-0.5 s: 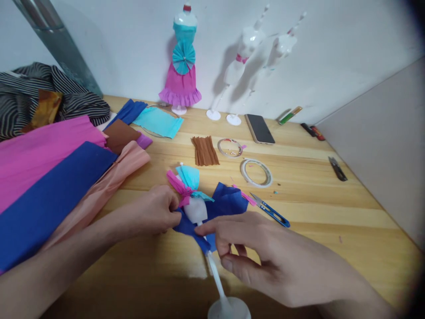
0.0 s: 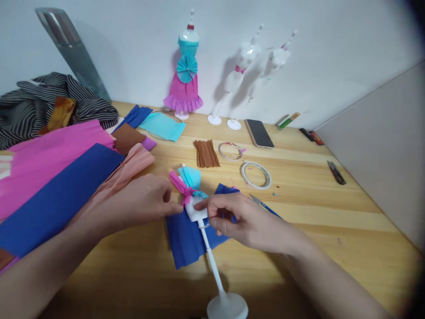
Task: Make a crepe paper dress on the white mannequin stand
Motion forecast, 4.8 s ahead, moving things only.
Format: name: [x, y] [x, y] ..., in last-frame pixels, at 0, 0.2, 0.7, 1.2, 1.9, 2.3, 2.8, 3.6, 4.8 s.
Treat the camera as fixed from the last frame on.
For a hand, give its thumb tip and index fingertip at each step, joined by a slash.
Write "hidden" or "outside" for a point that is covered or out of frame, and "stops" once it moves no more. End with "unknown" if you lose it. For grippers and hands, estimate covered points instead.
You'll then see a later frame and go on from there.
small strip of clear tape: [205, 226] [203, 225] [203, 230] [201, 230] [202, 230] [195, 211] hidden hidden [196, 197]
left hand: [181, 203]/[159, 211] [179, 196]/[169, 205] [175, 212]/[171, 215] [180, 210]/[171, 214] [186, 201]/[174, 210] [187, 200]/[176, 210] [186, 200]/[177, 208] [186, 199]/[179, 208] [186, 205]/[187, 213]
right hand: [211, 219]/[217, 227] [209, 220]/[217, 228] [214, 225]/[218, 233] [214, 225]/[219, 234] [213, 224]/[218, 233] [201, 209]/[205, 219] [201, 200]/[203, 209] [203, 196]/[203, 202] [203, 195]/[205, 204]

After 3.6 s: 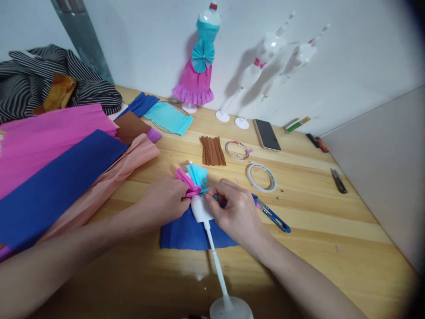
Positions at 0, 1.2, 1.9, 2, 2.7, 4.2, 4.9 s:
dark blue crepe paper skirt piece: [193, 230] [193, 230] [193, 230] [193, 230] [216, 223] [219, 228] [219, 228]
left hand: [190, 197]/[181, 205] [192, 203]/[193, 212] [205, 192]/[197, 199] [206, 192]/[198, 199] [204, 200]/[194, 206] [183, 195]/[194, 203] [178, 207]/[179, 219]
right hand: [210, 194]/[209, 201] [211, 194]/[212, 203] [210, 192]/[214, 199] [214, 191]/[215, 198] [237, 195]/[236, 186] [212, 199]/[210, 207] [211, 195]/[206, 202]

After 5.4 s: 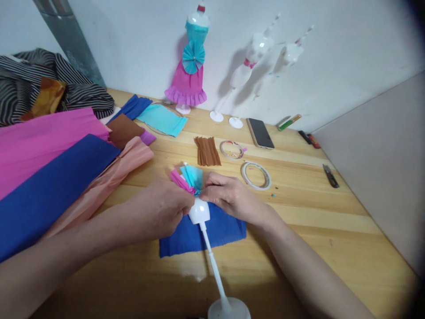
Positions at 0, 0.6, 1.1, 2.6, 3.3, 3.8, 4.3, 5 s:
left hand: [174, 210]/[179, 221] [196, 218]/[199, 211] [192, 216]/[196, 210] [193, 216]/[197, 209] [189, 218]/[193, 223] [179, 213]/[166, 213] [177, 218]/[171, 215] [184, 217]/[193, 208]
right hand: [205, 196]/[202, 203] [210, 200]/[208, 212] [216, 207]/[205, 214] [214, 208]/[207, 213] [214, 212]/[217, 226] unknown

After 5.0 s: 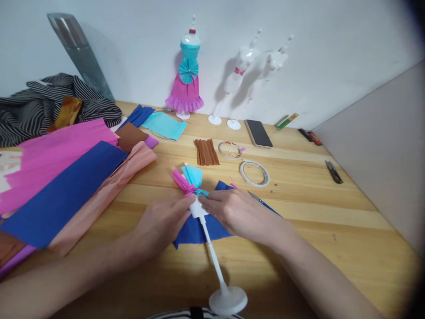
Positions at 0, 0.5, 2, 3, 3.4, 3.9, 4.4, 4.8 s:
dark blue crepe paper skirt piece: [208, 225] [209, 223] [210, 220] [212, 216] [214, 220] [212, 218] [209, 216] [210, 215]
left hand: [185, 210]/[193, 203] [182, 214]/[192, 207] [183, 202]/[181, 204] [186, 199]/[183, 198] [190, 197]/[185, 194] [190, 200]/[185, 193] [190, 198]/[186, 188] [187, 195]/[182, 187]
right hand: [211, 208]/[207, 212] [211, 211]/[198, 209] [219, 194]/[221, 202] [217, 189]/[218, 194] [214, 198]/[217, 197] [210, 193]/[213, 204] [209, 194]/[213, 206] [210, 192]/[208, 201]

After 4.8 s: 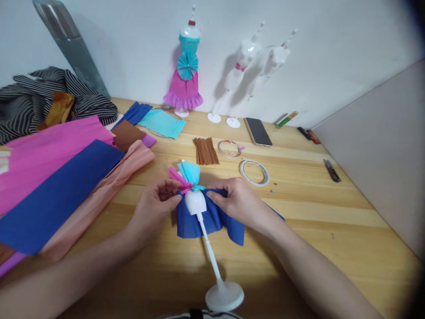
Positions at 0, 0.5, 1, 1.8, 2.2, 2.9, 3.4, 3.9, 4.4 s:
left hand: [187, 197]/[182, 189] [188, 198]/[183, 190] [187, 199]/[197, 197] [204, 228]/[203, 202] [203, 226]/[203, 202] [187, 195]/[195, 195] [191, 193]/[192, 188] [191, 208]/[195, 194] [181, 200]/[196, 192]
right hand: [210, 193]/[209, 202] [213, 189]/[212, 196] [211, 190]/[210, 197] [212, 188]/[210, 195] [212, 187]/[210, 193] [208, 196]/[211, 206] [207, 200]/[209, 211] [210, 198]/[210, 208] [222, 194]/[206, 191]

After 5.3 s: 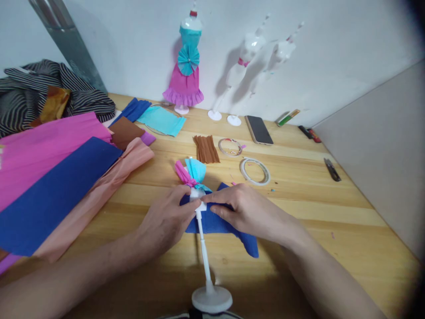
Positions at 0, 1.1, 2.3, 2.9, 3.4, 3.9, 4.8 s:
left hand: [191, 210]/[199, 207] [186, 193]/[179, 205] [185, 188]/[179, 194] [189, 202]/[192, 201] [191, 203]/[195, 201] [197, 209]/[202, 196] [197, 210]/[202, 195]
right hand: [215, 207]/[203, 211] [211, 204]/[198, 204] [211, 204]/[199, 207] [214, 204]/[206, 208] [211, 206]/[198, 203] [218, 207]/[205, 203] [207, 182]/[204, 187]

